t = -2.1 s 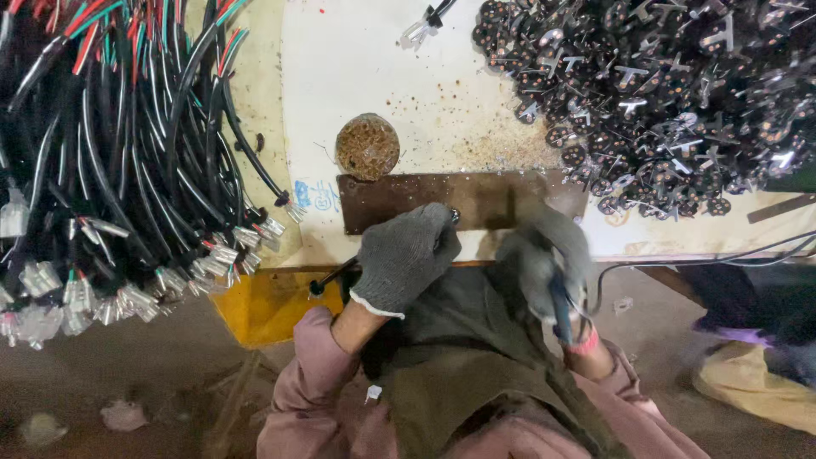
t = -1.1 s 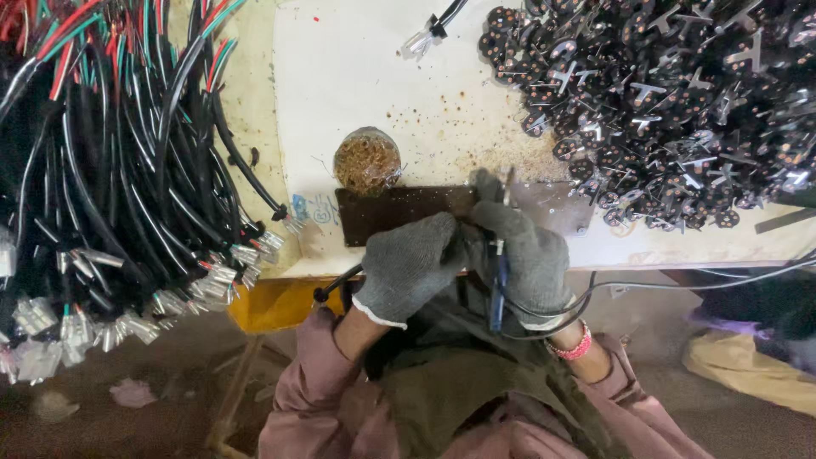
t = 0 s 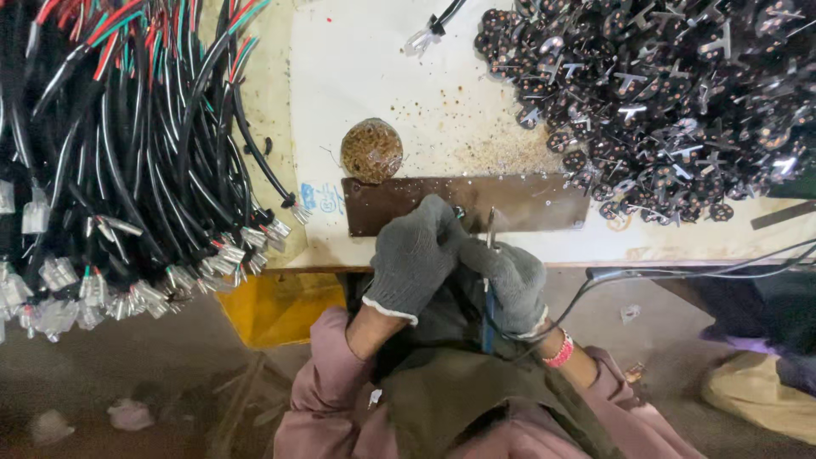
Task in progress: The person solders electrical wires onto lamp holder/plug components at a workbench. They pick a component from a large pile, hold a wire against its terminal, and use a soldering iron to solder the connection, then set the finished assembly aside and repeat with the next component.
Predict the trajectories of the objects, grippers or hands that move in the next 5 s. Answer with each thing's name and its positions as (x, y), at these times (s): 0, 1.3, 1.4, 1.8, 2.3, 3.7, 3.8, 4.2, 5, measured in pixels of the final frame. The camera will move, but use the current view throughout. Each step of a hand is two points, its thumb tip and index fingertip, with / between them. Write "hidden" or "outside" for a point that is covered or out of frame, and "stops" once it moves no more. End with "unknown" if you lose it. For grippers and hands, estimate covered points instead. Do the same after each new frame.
blue-handled soldering iron: (490, 283) (515, 274) (531, 271) (524, 254) (532, 263) (501, 259) (502, 260) (503, 256) (508, 289)
black cable with red and green wires: (402, 261) (402, 265) (397, 265) (395, 261) (408, 266) (402, 266) (400, 266) (386, 262) (381, 266)
round black contact disc: (459, 213) (449, 205) (445, 205) (444, 200) (453, 214) (453, 220) stops
left hand: (461, 235)/(447, 229) (446, 242)/(444, 230) (445, 246)/(441, 232) (445, 238)/(444, 224) (449, 240)/(448, 230) (450, 252)/(448, 236) (452, 252)/(452, 236) (448, 232)/(445, 219) (452, 238)/(448, 229)
right hand: (482, 270)/(478, 252) (472, 250)/(507, 223) (476, 252)/(509, 227) (475, 242)/(500, 209) (488, 246)/(516, 225) (468, 247)/(483, 220) (466, 246)/(481, 216) (457, 239)/(478, 212) (482, 280)/(486, 266)

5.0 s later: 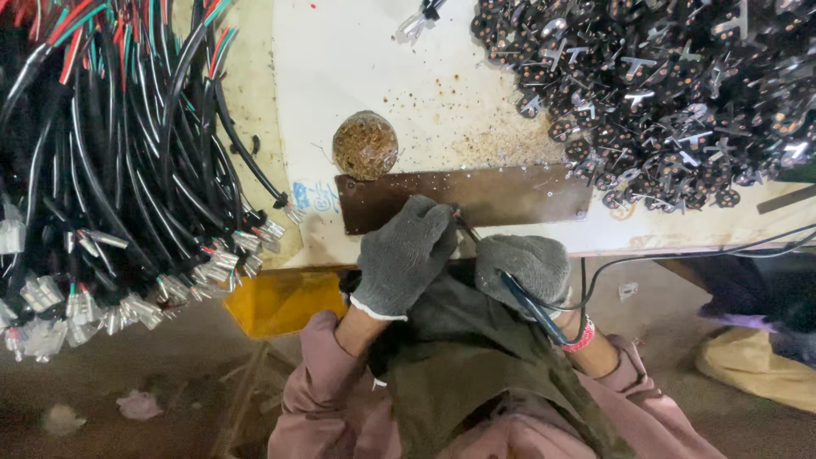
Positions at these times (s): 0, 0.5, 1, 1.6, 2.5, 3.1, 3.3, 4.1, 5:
blue-handled soldering iron: (509, 278) (513, 270) (517, 270) (513, 267) (509, 274) (576, 241) (555, 227) (593, 286) (517, 239)
black cable with red and green wires: (380, 260) (373, 258) (374, 256) (372, 257) (373, 257) (369, 259) (356, 257) (348, 262) (386, 257)
round black contact disc: (455, 212) (454, 208) (457, 208) (456, 210) (458, 210) (449, 208) (431, 204) (423, 208) (451, 229)
left hand: (451, 229)/(447, 220) (449, 222)/(444, 217) (451, 220)/(443, 218) (451, 222)/(444, 218) (454, 220)/(444, 218) (445, 213)/(437, 220) (425, 202)/(420, 212) (420, 210)/(415, 217) (411, 253)/(403, 231)
right hand: (482, 269)/(486, 255) (484, 264)/(491, 247) (486, 262)/(494, 246) (481, 261)/(485, 245) (482, 263)/(488, 246) (544, 200)/(547, 187) (531, 182)/(529, 157) (557, 239)/(562, 219) (493, 223)/(506, 203)

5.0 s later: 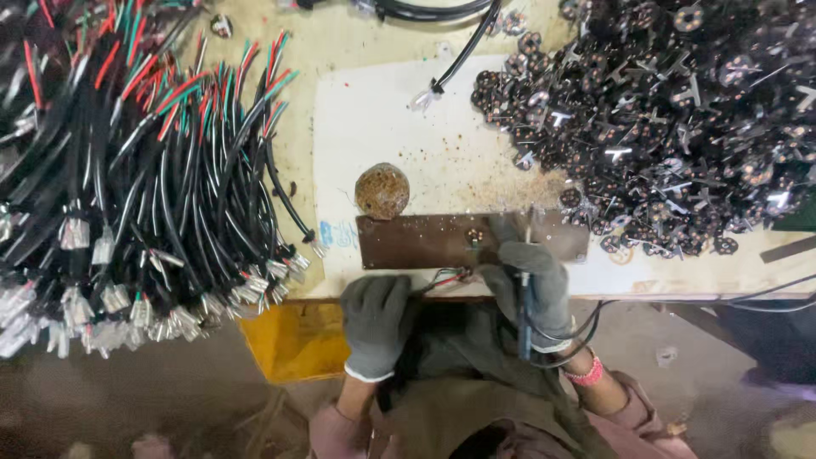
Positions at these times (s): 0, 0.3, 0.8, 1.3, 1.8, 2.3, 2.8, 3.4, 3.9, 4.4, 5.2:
blue-handled soldering iron: (525, 283) (565, 272) (554, 274) (555, 272) (549, 272) (547, 272) (562, 273) (535, 309) (542, 295) (537, 304) (545, 302)
black cable with red and green wires: hidden hidden hidden hidden hidden hidden (169, 310) (408, 309) (413, 308) stops
left hand: (425, 296)/(418, 273) (423, 97)/(408, 21) (321, 206)/(306, 182) (302, 193)/(269, 169) (265, 189)/(224, 164) (233, 183)/(214, 161) (191, 343)/(175, 321) (455, 329)/(448, 283) (452, 294)/(450, 283) stops
right hand: (503, 268)/(514, 249) (534, 262)/(549, 236) (523, 259)/(531, 240) (521, 256)/(534, 238) (517, 256)/(527, 238) (521, 252)/(529, 235) (545, 256)/(548, 244) (502, 278)/(499, 273) (497, 279)/(516, 255) (484, 293)/(520, 269) (488, 291)/(517, 267)

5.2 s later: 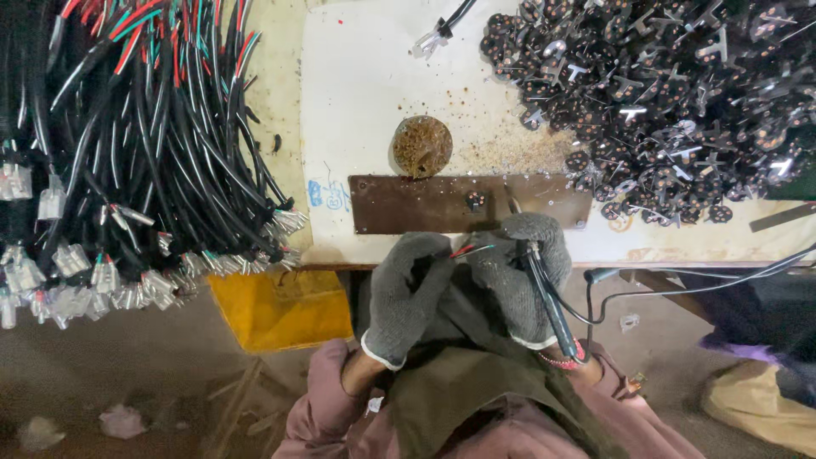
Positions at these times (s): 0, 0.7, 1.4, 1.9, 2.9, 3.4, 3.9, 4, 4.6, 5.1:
blue-handled soldering iron: (537, 270) (522, 271) (540, 263) (510, 250) (512, 279) stops
round black contact disc: (474, 201) (474, 201) (474, 201) (468, 208) (455, 213) stops
black cable with red and green wires: (405, 278) (390, 280) (385, 266) (376, 254) (356, 272) stops
left hand: (446, 265)/(441, 246) (438, 266)/(438, 251) (428, 231)/(420, 227) (418, 222)/(412, 216) (450, 230)/(442, 220) (456, 225)/(445, 233) (455, 227)/(447, 229) (457, 229)/(449, 226) (454, 226)/(447, 227) (457, 234)/(450, 227)
right hand: (480, 259)/(510, 235) (471, 280)/(495, 235) (490, 238)/(523, 219) (470, 241)/(484, 220) (484, 272)/(491, 251) (488, 268)/(493, 250) stops

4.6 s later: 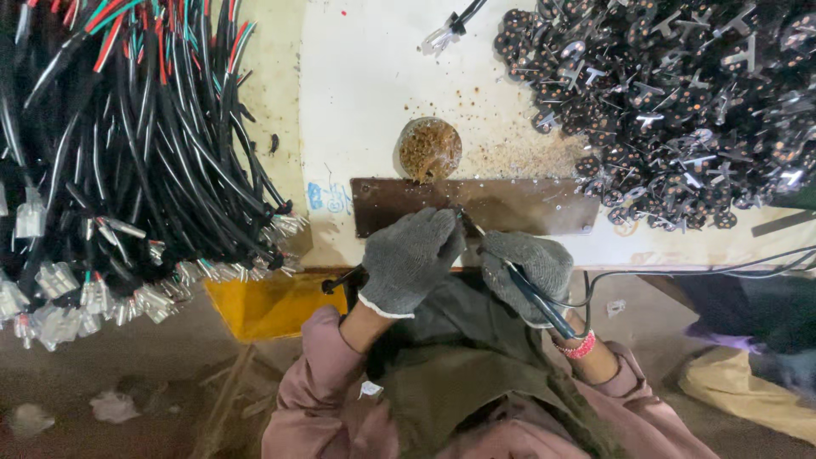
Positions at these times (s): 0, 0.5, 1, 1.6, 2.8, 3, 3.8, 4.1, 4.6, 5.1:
blue-handled soldering iron: (514, 273) (517, 276) (563, 258) (536, 252) (522, 266) (512, 274) (529, 264) (534, 267) (532, 266) (549, 251)
round black contact disc: (458, 212) (458, 212) (456, 213) (463, 215) (464, 212) (459, 225) (458, 227) (460, 227) (464, 223) (376, 125)
black cable with red and green wires: (357, 270) (357, 272) (356, 269) (360, 266) (401, 267) (393, 275) (398, 274) (398, 275) (413, 276) (352, 219)
left hand: (455, 224)/(448, 225) (458, 232)/(451, 224) (455, 230)/(447, 226) (460, 228)/(450, 229) (450, 248)/(443, 223) (447, 259)/(451, 247) (451, 261)/(454, 243) (443, 271)/(450, 245) (453, 259)/(458, 252) (392, 166)/(392, 154)
right hand: (487, 265)/(491, 245) (487, 263)/(490, 249) (529, 249)/(538, 229) (518, 245)/(520, 232) (491, 256)/(500, 234) (474, 274)/(468, 256) (480, 261)/(506, 227) (485, 254)/(517, 217) (475, 260)/(503, 239) (504, 237)/(533, 223)

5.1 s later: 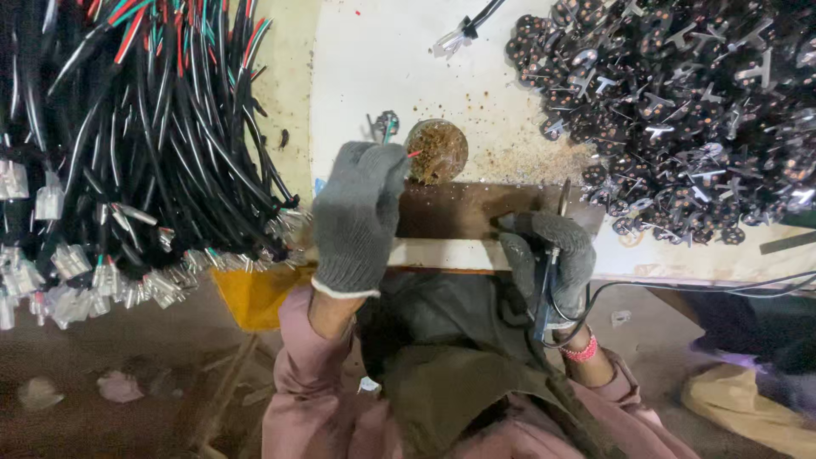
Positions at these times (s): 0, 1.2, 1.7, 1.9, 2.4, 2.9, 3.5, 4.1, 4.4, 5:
blue-handled soldering iron: (552, 258) (512, 259) (542, 292) (527, 287) (521, 284) (520, 284) (515, 290) (514, 293) (554, 278) (532, 270)
round black contact disc: (385, 125) (469, 219) (469, 222) (469, 222) (469, 223) (468, 220) (468, 224) (466, 227) (467, 223) (431, 216)
black cable with red and green wires: (357, 217) (398, 260) (389, 259) (388, 260) (392, 260) (392, 259) (392, 261) (391, 262) (392, 259) (364, 258)
left hand: (400, 166)/(400, 154) (451, 245)/(455, 228) (461, 231)/(456, 222) (463, 234)/(458, 223) (466, 232)/(457, 229) (466, 233)/(458, 223) (468, 246)/(460, 232) (463, 242)/(455, 235) (460, 240)/(455, 228) (422, 216)/(418, 222)
right hand: (509, 242)/(538, 229) (470, 250)/(487, 221) (498, 268)/(509, 235) (498, 280)/(510, 251) (494, 275)/(505, 254) (493, 273)/(504, 254) (489, 286)/(496, 267) (488, 282)/(495, 263) (527, 268)/(527, 254) (527, 240)/(522, 225)

